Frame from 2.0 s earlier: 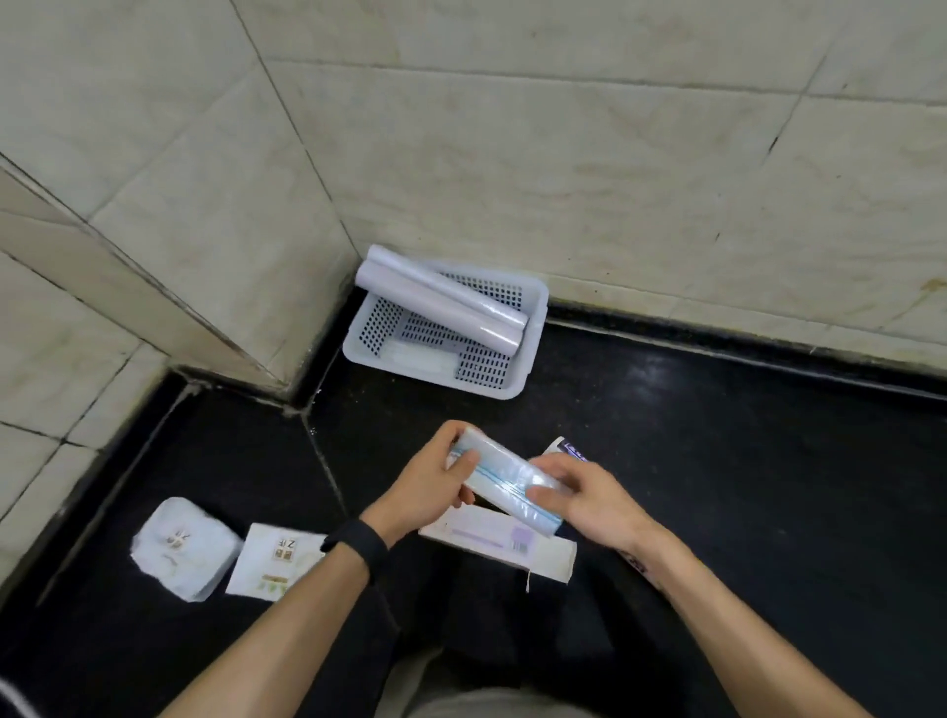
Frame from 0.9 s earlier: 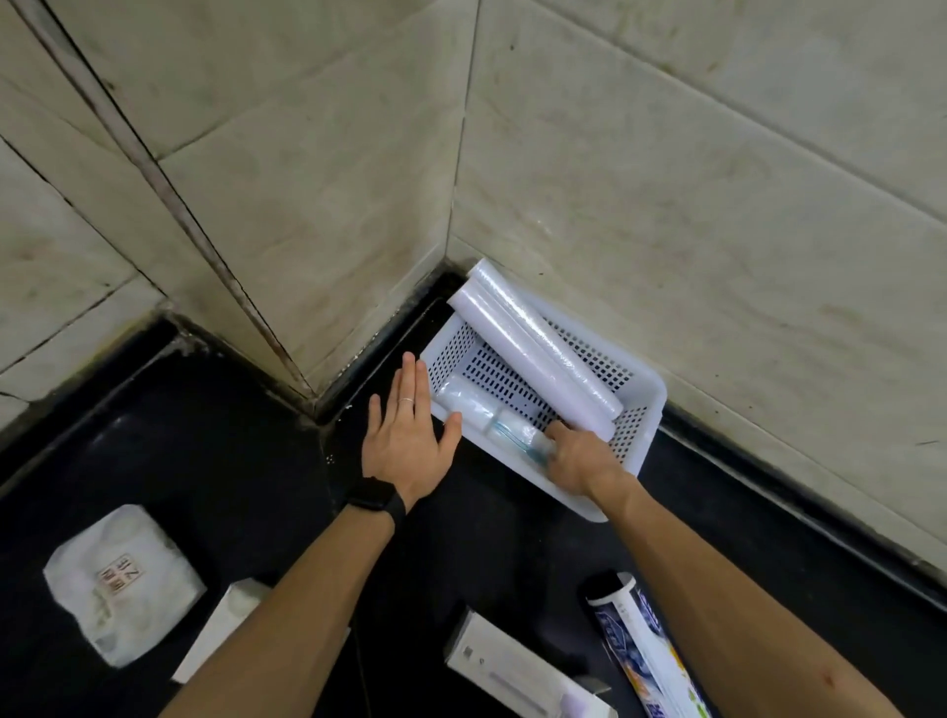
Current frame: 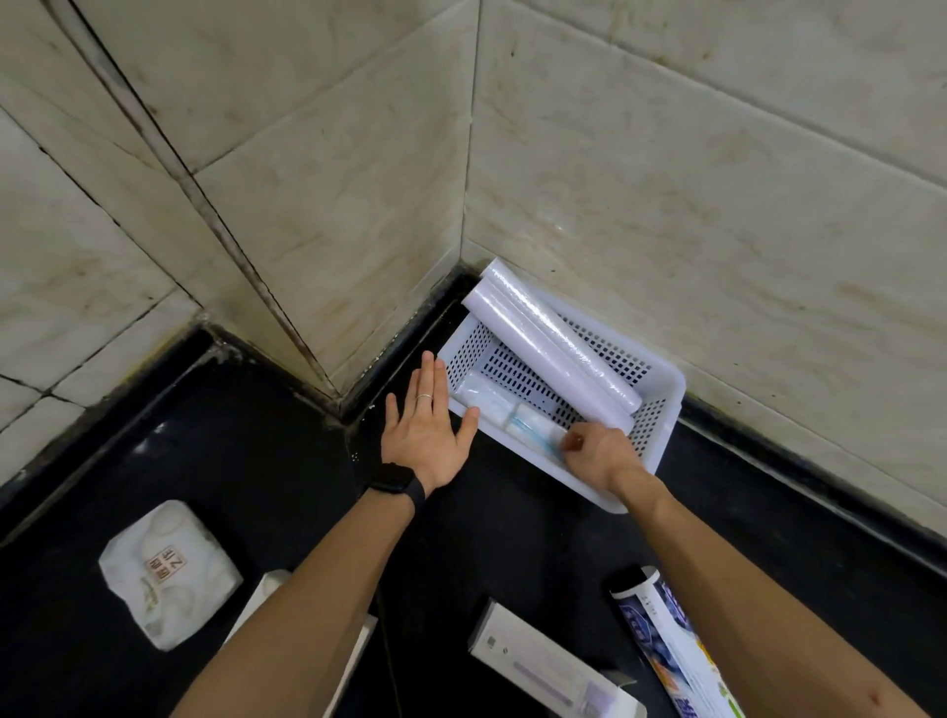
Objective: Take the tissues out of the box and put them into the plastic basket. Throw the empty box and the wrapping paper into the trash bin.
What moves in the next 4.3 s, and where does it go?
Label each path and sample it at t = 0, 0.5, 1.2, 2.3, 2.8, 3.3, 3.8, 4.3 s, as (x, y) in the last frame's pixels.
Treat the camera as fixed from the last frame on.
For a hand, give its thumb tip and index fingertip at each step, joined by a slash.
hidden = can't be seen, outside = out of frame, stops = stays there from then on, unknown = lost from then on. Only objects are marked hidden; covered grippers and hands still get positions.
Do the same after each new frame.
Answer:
clear tissue pack with blue stripe: (540, 434) (560, 438) stops
crumpled white soft tissue pack: (169, 573) (169, 573) (169, 573) (161, 576) (128, 521) (124, 440) (135, 446) (193, 374)
rectangular white tissue pack with green and red print: (274, 622) (274, 622) (274, 622) (299, 633) (267, 523) (214, 378) (210, 386) (250, 401)
left hand: (470, 406)/(433, 360) (460, 465)/(433, 417) (425, 717)/(400, 649) (191, 637)/(161, 574) (133, 565)/(130, 554) (145, 480)/(137, 477) (153, 482)/(155, 470) (221, 424)/(210, 405)
right hand: (568, 448)/(565, 452) (569, 519)/(560, 502) outside outside/(296, 624) (247, 594)/(279, 504) (198, 428)/(229, 367) (231, 451)/(231, 369) (314, 483)/(315, 410)

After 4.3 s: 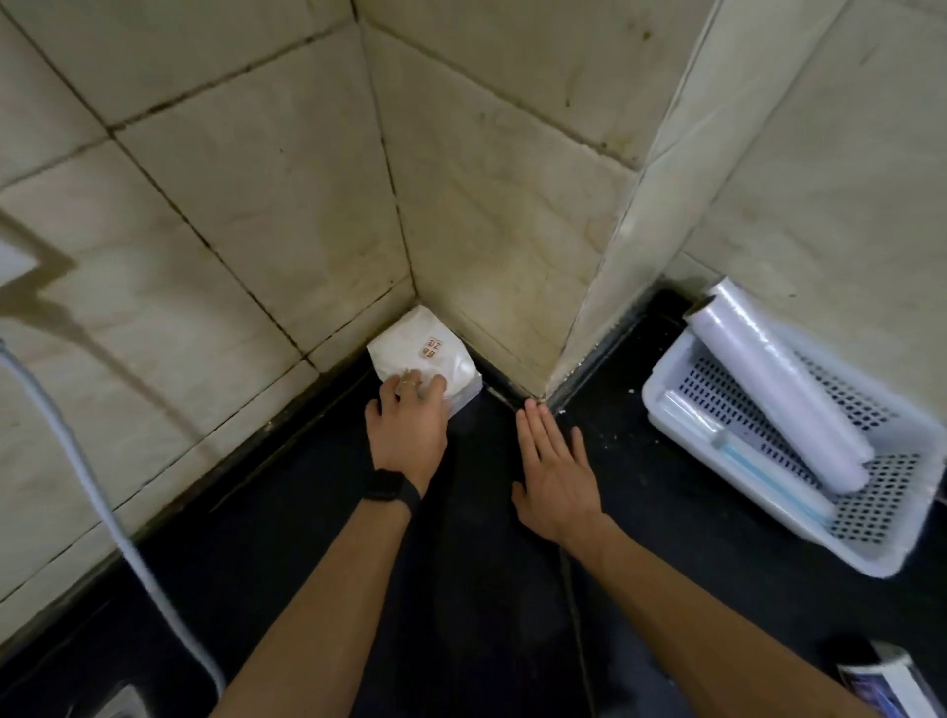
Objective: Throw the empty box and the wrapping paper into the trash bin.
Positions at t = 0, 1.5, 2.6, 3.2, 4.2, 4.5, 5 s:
clear tissue pack with blue stripe: (774, 477) (760, 477) (731, 437) (721, 450) (711, 451) stops
small clear-wrapped white tissue pack: (691, 416) (708, 433) (679, 362) (732, 418) (729, 452) (715, 438) (715, 438)
thin shiny plastic wrap roll: (796, 370) (796, 370) (796, 370) (796, 370) (796, 370) (796, 370) (757, 354)
left hand: (443, 408)/(432, 388) (729, 431)/(735, 424) (663, 361)/(661, 349) (720, 391)/(716, 390) (726, 446)/(738, 423) (753, 372)/(754, 356) (734, 321)/(701, 309)
right hand: (515, 480)/(526, 408) (830, 502)/(828, 497) (783, 461)/(771, 437) (750, 468)/(753, 435) (857, 526)/(944, 490) (867, 483)/(920, 452) (809, 396)/(812, 381)

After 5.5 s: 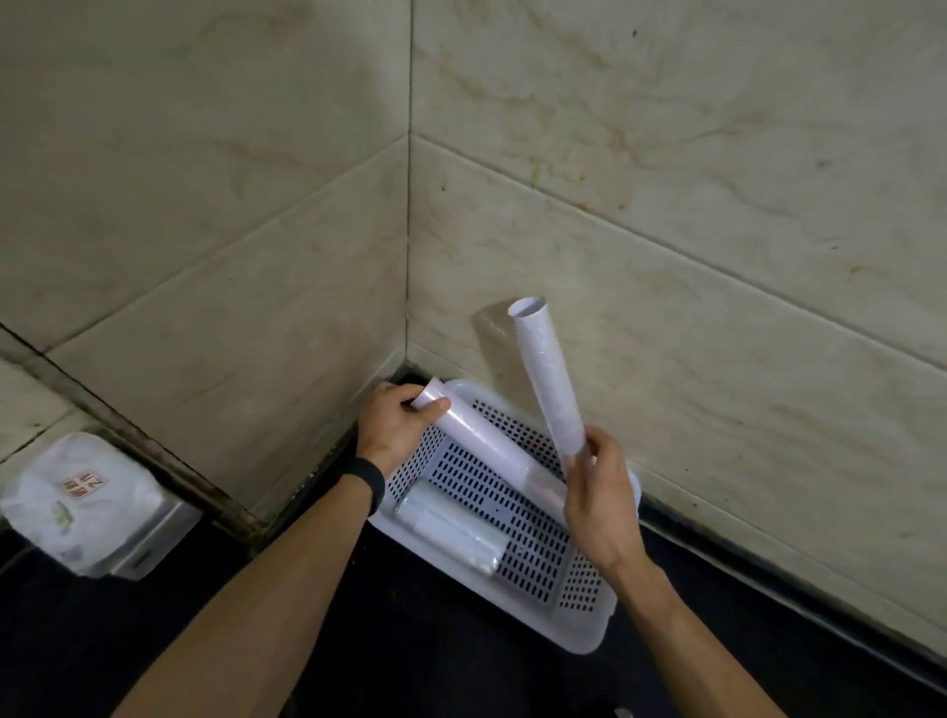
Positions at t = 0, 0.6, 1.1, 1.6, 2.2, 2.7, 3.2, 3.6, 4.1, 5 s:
thick pinkish plastic wrap roll: (550, 388) (518, 436) (510, 436) (510, 434) (510, 434) (510, 434) (510, 434) hidden hidden hidden
left hand: (449, 403)/(439, 401) (445, 372)/(442, 377) (438, 411)/(447, 381) (471, 518)/(465, 459) outside outside outside unknown
right hand: (570, 456)/(578, 434) (524, 498)/(526, 470) (554, 521)/(581, 469) (619, 605)/(639, 562) outside outside outside unknown

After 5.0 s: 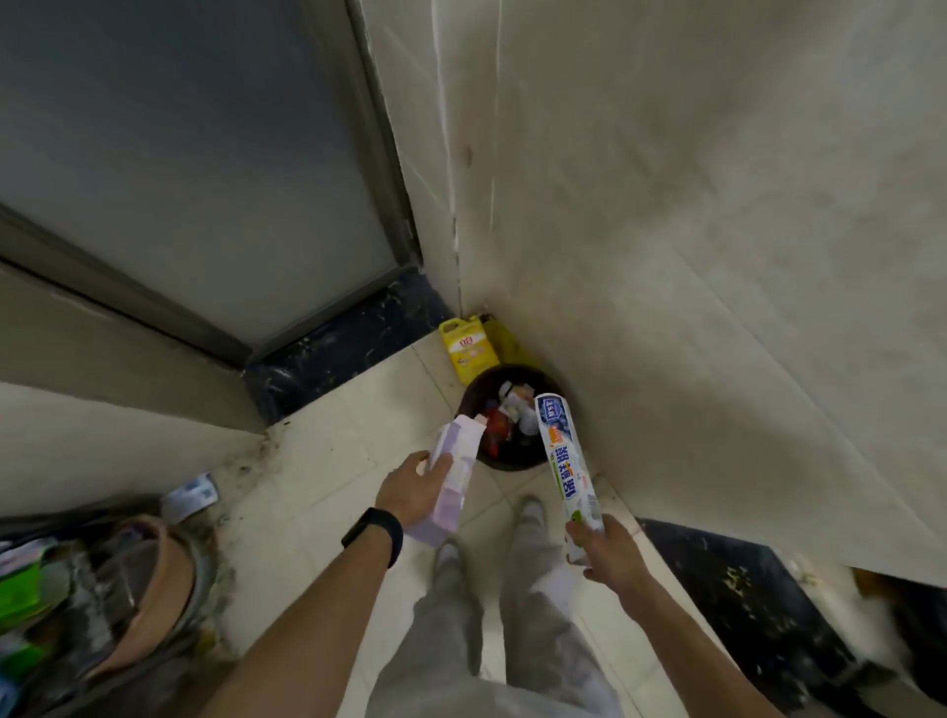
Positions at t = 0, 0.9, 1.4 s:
white and purple cardboard box: (450, 474) (493, 429) (488, 417)
long printed wrapping paper sleeve: (570, 474) (555, 452) (526, 444)
left hand: (450, 453)/(431, 457) (500, 434)/(477, 428) (496, 431)/(471, 419)
right hand: (566, 524)/(574, 527) (542, 461)/(555, 459) (515, 460)/(536, 438)

